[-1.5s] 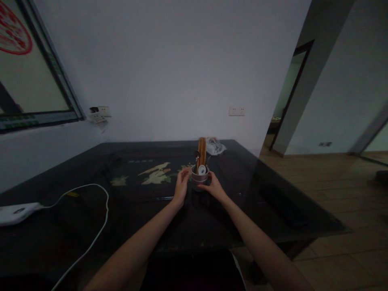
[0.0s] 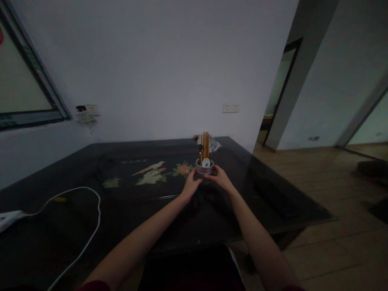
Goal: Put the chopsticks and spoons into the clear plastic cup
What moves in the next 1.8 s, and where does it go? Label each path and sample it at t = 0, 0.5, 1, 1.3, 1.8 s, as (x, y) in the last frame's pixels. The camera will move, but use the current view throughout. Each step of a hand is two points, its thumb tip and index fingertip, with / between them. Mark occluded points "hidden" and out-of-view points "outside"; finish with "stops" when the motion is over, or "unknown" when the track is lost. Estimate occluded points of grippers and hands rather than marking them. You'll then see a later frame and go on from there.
clear plastic cup with chopsticks and spoons: (204, 171) (218, 170) stops
left hand: (201, 180)/(199, 167) (217, 176)/(212, 165) (219, 177)/(214, 166) (218, 178)/(213, 167) (217, 179)/(211, 167)
right hand: (204, 177)/(209, 168) (217, 175)/(220, 166) (219, 175)/(221, 166) (219, 176)/(221, 166) (221, 176)/(224, 164)

